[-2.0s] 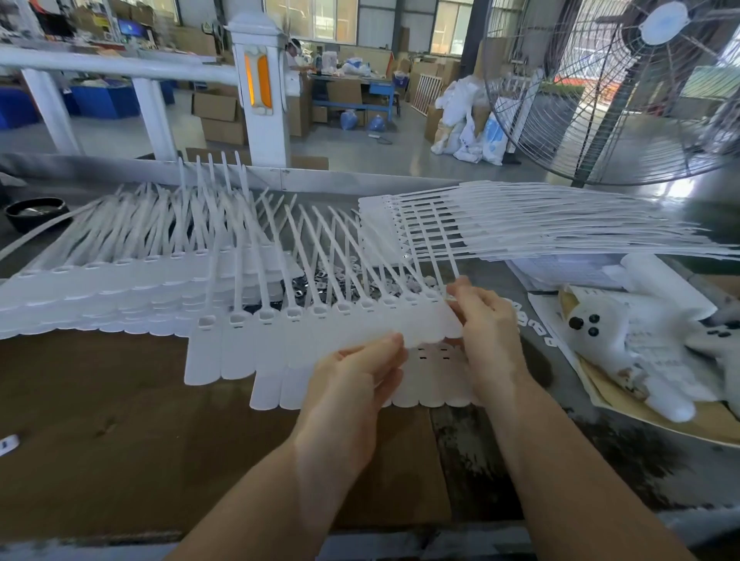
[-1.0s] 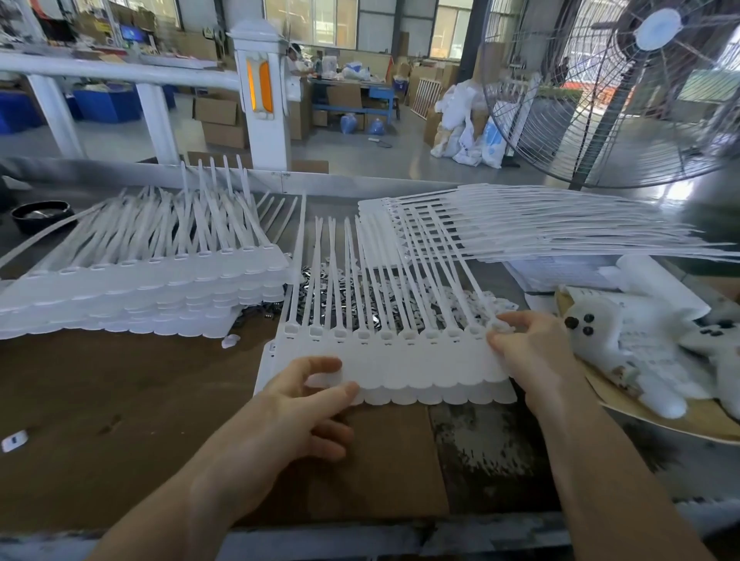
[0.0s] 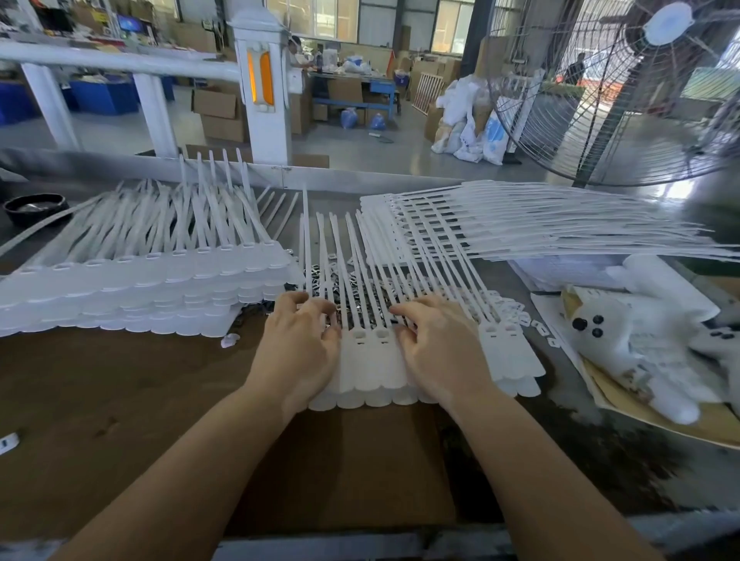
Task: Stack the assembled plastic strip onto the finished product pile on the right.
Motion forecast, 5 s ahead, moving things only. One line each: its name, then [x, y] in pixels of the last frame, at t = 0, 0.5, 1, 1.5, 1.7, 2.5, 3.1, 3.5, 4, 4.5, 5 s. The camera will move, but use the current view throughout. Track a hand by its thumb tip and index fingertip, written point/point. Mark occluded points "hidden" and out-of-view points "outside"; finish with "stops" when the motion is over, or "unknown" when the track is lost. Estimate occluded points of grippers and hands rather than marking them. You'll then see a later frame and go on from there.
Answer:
left hand: [335, 318]/[333, 299] [314, 310]/[321, 293] [319, 301]/[323, 291] [336, 297]/[339, 291] [331, 300]/[339, 301] [359, 307]/[363, 298] [358, 310]/[354, 309] [354, 307]/[355, 311] [357, 301]/[354, 304] [357, 295]/[368, 288] [361, 295]/[368, 293]
right hand: [398, 316]/[388, 296] [395, 310]/[386, 311] [395, 317]/[392, 320] stops

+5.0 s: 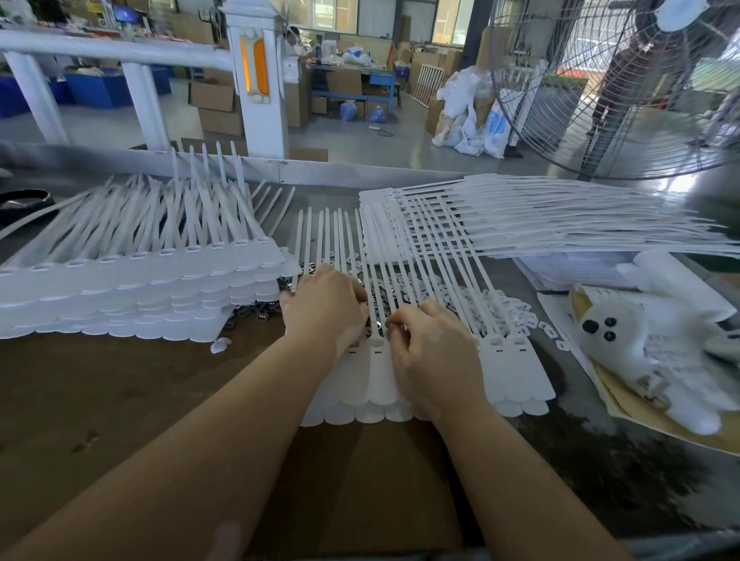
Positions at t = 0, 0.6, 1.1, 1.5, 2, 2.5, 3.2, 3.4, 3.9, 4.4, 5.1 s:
small metal fastener: hidden hidden hidden hidden hidden hidden [348, 301] [340, 302] [305, 342] [305, 346] [301, 348]
left hand: [361, 296]/[368, 293] [328, 294]/[339, 279] [328, 294]/[345, 283] [328, 298]/[344, 292] [339, 312]/[351, 300] [344, 321]/[352, 295] [349, 294]/[350, 291] [340, 301]/[344, 294] [305, 338]/[306, 335] [308, 344]/[307, 341] [301, 343]/[301, 336]

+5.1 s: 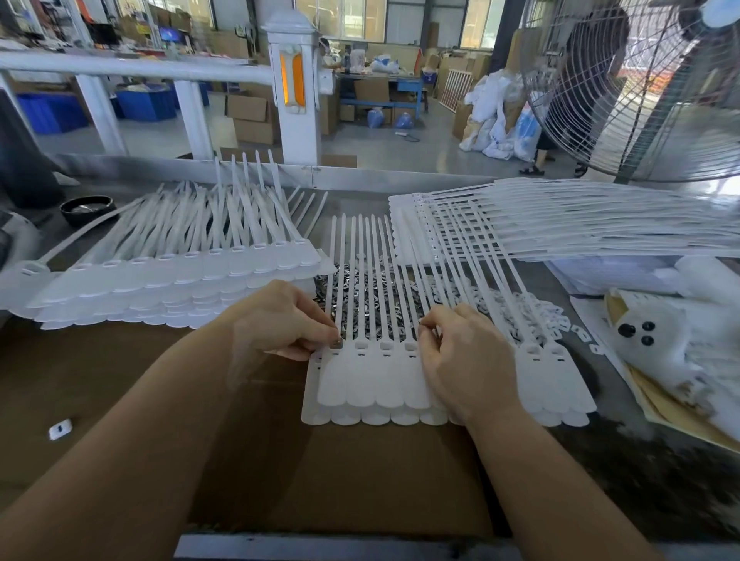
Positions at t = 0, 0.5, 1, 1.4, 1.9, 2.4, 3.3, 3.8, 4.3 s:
small metal fastener: hidden hidden hidden hidden hidden [371, 299] [363, 321] [388, 316] [404, 324]
left hand: [338, 337]/[337, 331] [332, 343]/[341, 339] [358, 310]/[363, 309] [363, 314]/[367, 319] [356, 305]/[370, 306] [369, 298]/[372, 298] [361, 310]/[365, 314] [390, 313]/[387, 303] [400, 323]/[406, 321]
right hand: [427, 325]/[428, 330] [426, 323]/[427, 327] [425, 322]/[425, 325] [426, 322]/[427, 327] [426, 319]/[425, 324] [427, 321]/[426, 325] [426, 322]/[426, 324] [408, 327]/[403, 314] [418, 321]/[415, 326]

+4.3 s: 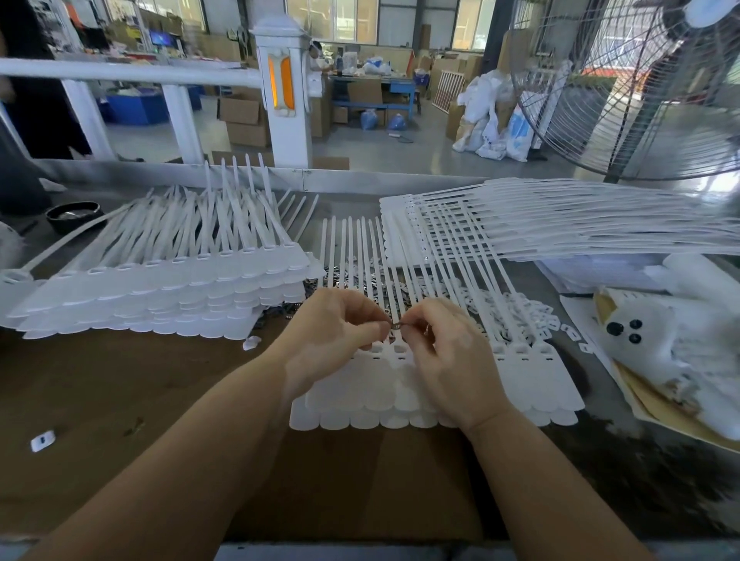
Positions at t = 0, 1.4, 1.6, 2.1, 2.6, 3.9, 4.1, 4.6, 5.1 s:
small metal fastener: [393, 326] [351, 347] [351, 347] hidden hidden hidden hidden hidden hidden
small metal fastener: hidden hidden hidden hidden hidden hidden hidden [393, 295] [407, 319]
left hand: [388, 325]/[394, 323] [358, 339]/[357, 338] [355, 319]/[359, 318] [361, 322]/[371, 322] [379, 307]/[378, 295] [365, 291]/[376, 288] [371, 287]/[378, 284] [393, 295]/[396, 292] [407, 323]/[408, 319]
right hand: [406, 324]/[403, 329] [397, 338]/[395, 340] [395, 337]/[394, 339] [405, 332]/[406, 336] [407, 330]/[409, 336] [404, 328]/[404, 332] [403, 328]/[405, 331] [413, 318]/[407, 317] [412, 314]/[411, 323]

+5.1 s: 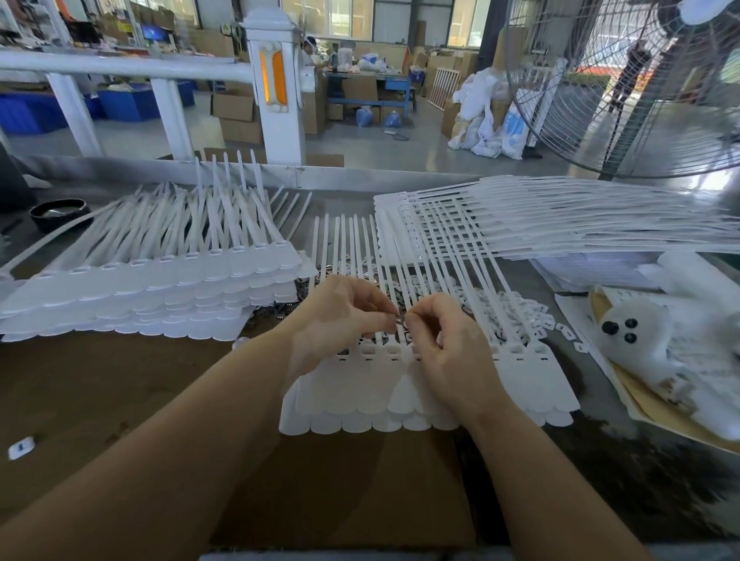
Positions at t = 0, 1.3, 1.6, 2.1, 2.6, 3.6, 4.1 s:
small metal fastener: [400, 319] [359, 334] hidden hidden hidden hidden hidden
left hand: [399, 323]/[401, 319] [362, 328]/[361, 329] [372, 314]/[375, 311] [376, 299]/[381, 293] [379, 310]/[387, 300] [393, 313]/[390, 299] [378, 290]/[379, 292]
right hand: [405, 314]/[404, 323] [395, 327]/[396, 334] stops

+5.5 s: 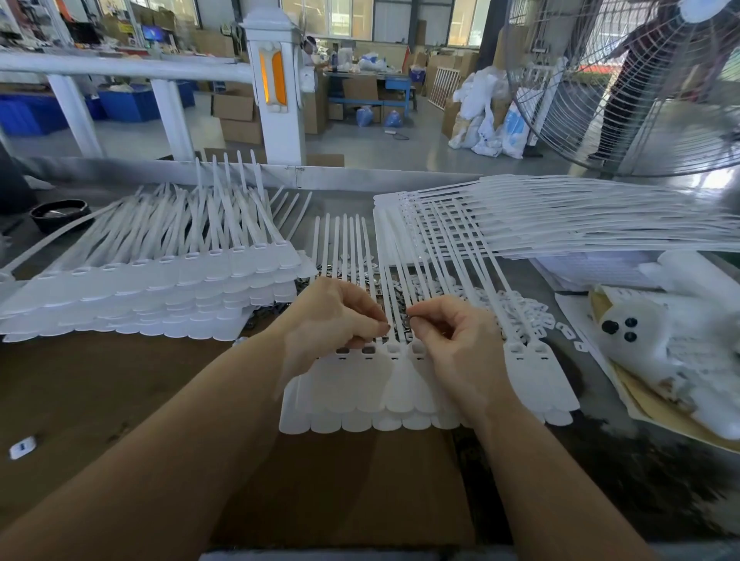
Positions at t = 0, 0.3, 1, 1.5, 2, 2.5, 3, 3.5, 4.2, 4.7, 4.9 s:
small metal fastener: hidden hidden hidden [410, 317] [414, 315] [414, 316] [420, 314] [431, 319] [442, 339] [443, 344] [442, 345]
left hand: [387, 331]/[386, 327] [397, 333]/[401, 335] [400, 349]/[393, 344] [409, 316]/[417, 311] [400, 309]/[401, 311] [405, 319]/[406, 315] [407, 325]/[406, 318] [419, 336]/[425, 329] [423, 349]/[433, 335] [414, 335]/[427, 338] [416, 342]/[428, 341]
right hand: [412, 316]/[403, 308] [411, 317]/[402, 310] [414, 316]/[406, 310] [414, 314]/[404, 307] [423, 307]/[415, 306] [419, 310]/[411, 306] [423, 308]/[415, 305] [432, 315]/[431, 311] [442, 332]/[436, 332] [442, 335]/[436, 338] [440, 335]/[434, 341]

